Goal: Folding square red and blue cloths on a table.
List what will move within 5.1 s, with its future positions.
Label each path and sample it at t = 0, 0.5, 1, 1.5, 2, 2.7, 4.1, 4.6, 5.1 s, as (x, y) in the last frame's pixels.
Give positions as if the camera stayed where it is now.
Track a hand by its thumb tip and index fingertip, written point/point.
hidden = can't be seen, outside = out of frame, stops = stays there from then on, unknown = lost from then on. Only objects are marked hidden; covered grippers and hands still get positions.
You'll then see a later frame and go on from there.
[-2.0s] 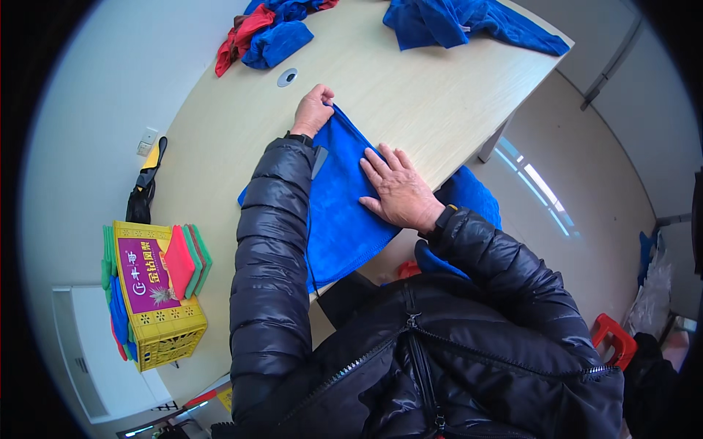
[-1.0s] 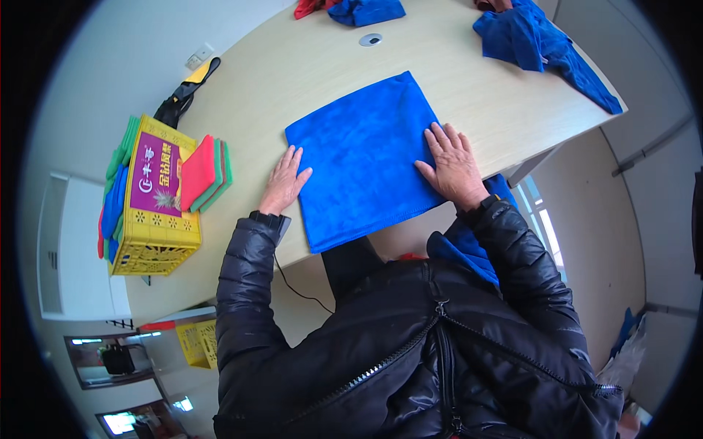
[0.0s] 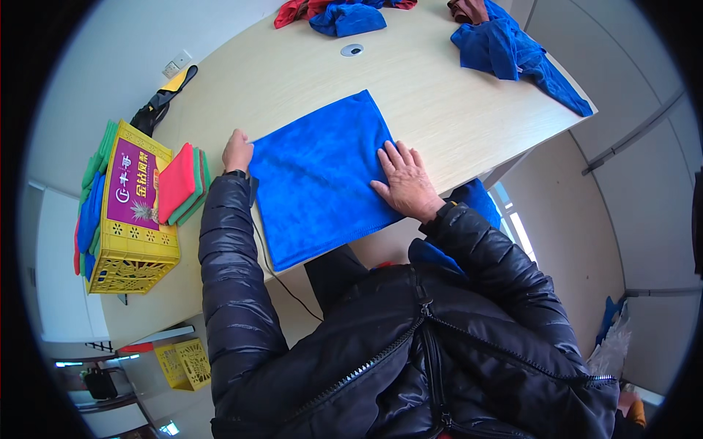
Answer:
left hand: (254, 138)/(249, 135) (368, 123)/(365, 103) (364, 109)/(355, 90) (308, 237)/(294, 210) (296, 244)/(278, 219) (294, 216)/(278, 190) (291, 155)/(273, 135) (288, 174)/(270, 153) (291, 262)/(284, 241)
right hand: (372, 182)/(383, 149) (373, 185)/(387, 152) (369, 187)/(382, 153) (373, 182)/(385, 149) (352, 192)/(354, 158) (342, 174)/(344, 140) (341, 124)/(347, 99) (364, 135)/(365, 106) (414, 216)/(389, 180)

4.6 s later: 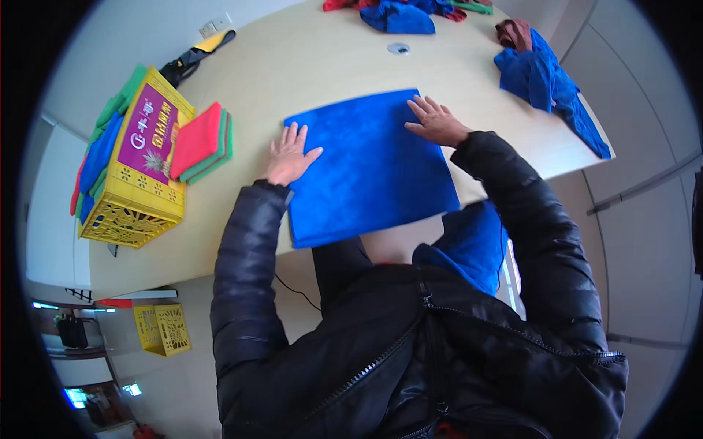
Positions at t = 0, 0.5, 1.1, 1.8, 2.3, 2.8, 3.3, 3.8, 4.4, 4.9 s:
blue square cloth: (366, 165) (368, 168) (361, 180) (352, 153) (352, 157) (359, 169) (359, 177) stops
left hand: (319, 154)/(301, 129) (310, 245)/(308, 222) (291, 253)/(291, 246) (281, 149)/(277, 152) (285, 186)/(272, 171) (287, 206)/(272, 190) (289, 212)/(272, 198) (291, 216)/(274, 202) (352, 242)/(350, 214) (318, 239)/(307, 215)
right hand: (403, 130)/(407, 102) (441, 216)/(426, 177) (447, 210)/(433, 196) (403, 111)/(412, 115) (423, 144)/(428, 138) (436, 159)/(436, 140) (438, 164)/(438, 144) (442, 167)/(442, 147) (369, 235)/(356, 204) (432, 200)/(436, 169)

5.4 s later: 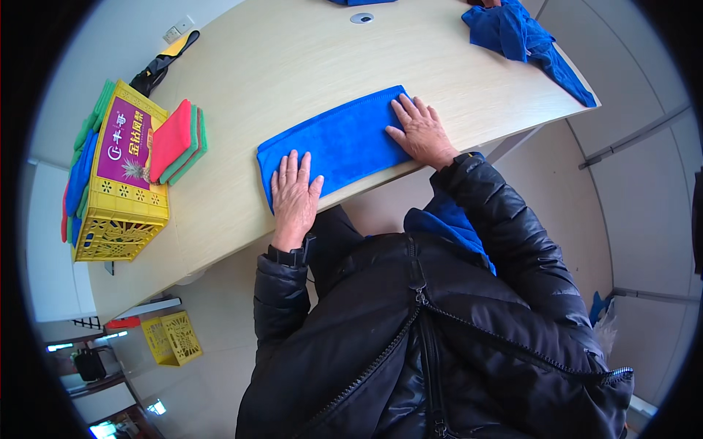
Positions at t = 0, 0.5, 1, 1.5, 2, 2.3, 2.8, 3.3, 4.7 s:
blue square cloth: (343, 145) (342, 146) (333, 147) (332, 151) (318, 161) (324, 146) (365, 145) stops
left hand: (322, 177)/(307, 154) (300, 185)/(281, 164) (308, 177)/(288, 156) (281, 172)/(270, 173) (250, 172)/(259, 163) (289, 119)/(293, 116) (384, 111)/(371, 117) (347, 150)/(336, 143) (360, 105)/(361, 100)
right hand: (386, 129)/(393, 101) (394, 129)/(401, 101) (335, 164)/(332, 131) unknown

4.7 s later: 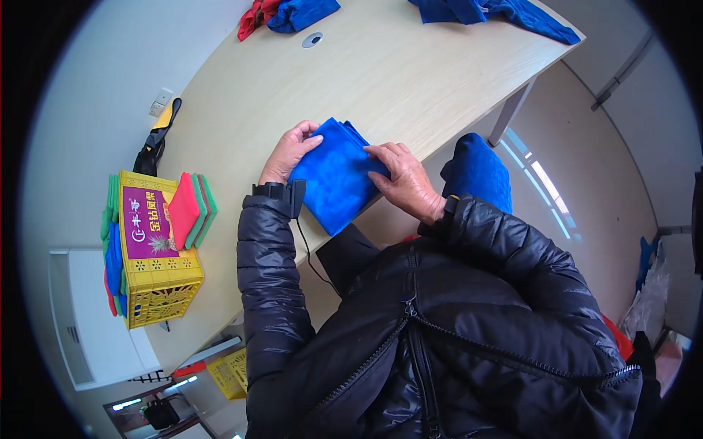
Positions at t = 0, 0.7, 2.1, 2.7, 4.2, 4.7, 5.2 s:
blue square cloth: (337, 176) (333, 180) (326, 170) (306, 210) (312, 195) (307, 192) (307, 201)
left hand: (322, 136)/(323, 130) (320, 143)/(322, 137) (348, 184)/(335, 178) (263, 276)/(259, 273) (305, 220)/(289, 201) (312, 222)/(295, 202) (273, 246)/(257, 245)
right hand: (374, 174)/(367, 148) (372, 172)/(363, 149) (362, 176)/(353, 151) (367, 201)/(355, 185) (333, 179)/(315, 155) (321, 226)/(302, 200) (341, 179)/(330, 150)

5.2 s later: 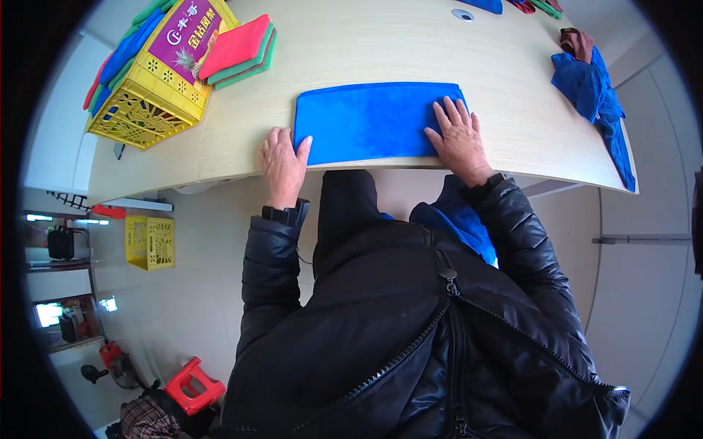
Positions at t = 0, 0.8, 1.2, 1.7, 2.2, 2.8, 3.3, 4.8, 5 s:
blue square cloth: (377, 123) (374, 118) (377, 113) (414, 114) (415, 113) (419, 113) (415, 113) (403, 115) (402, 117)
left hand: (309, 136)/(291, 124) (303, 117)/(309, 112) (323, 86)/(329, 85) (441, 107)/(425, 108) (448, 105)/(429, 106) (405, 150)/(403, 118) (409, 154)/(409, 121) (399, 118)/(389, 90) (390, 114)/(373, 87)
right hand: (422, 130)/(431, 101) (375, 151)/(376, 120) (365, 160)/(364, 128) (383, 194)/(386, 163) (388, 200)/(389, 171) (412, 190)/(405, 162) (465, 111)/(464, 115) (402, 112)/(414, 84) (406, 111)/(420, 85)

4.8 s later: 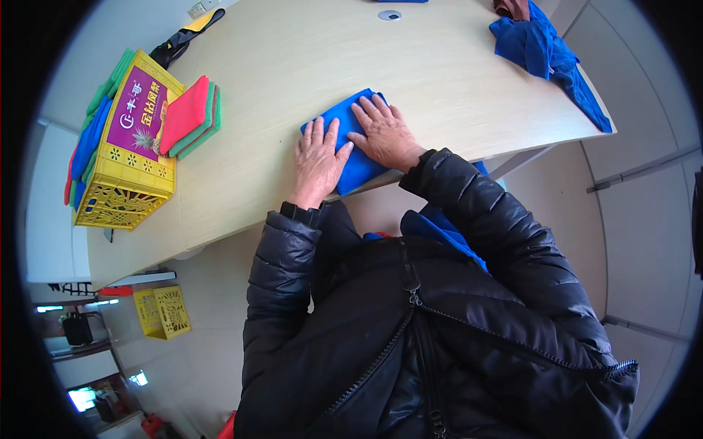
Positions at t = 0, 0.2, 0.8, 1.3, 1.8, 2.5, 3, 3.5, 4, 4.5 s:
left hand: (348, 143)/(332, 119) (338, 143)/(317, 121) (346, 186)/(336, 158) (341, 174)/(333, 146) (333, 180)/(332, 156) (335, 173)/(324, 146) (353, 176)/(336, 148) (337, 142)/(324, 118) (339, 145)/(324, 120) (358, 175)/(348, 141)
right hand: (350, 137)/(354, 105) (352, 134)/(360, 103) (354, 135)/(361, 105) (343, 144)/(345, 114) (343, 143)/(345, 115) (343, 144)/(345, 115) (358, 136)/(363, 106) (334, 134)/(332, 106) (368, 126)/(372, 97) (377, 149)/(378, 120)

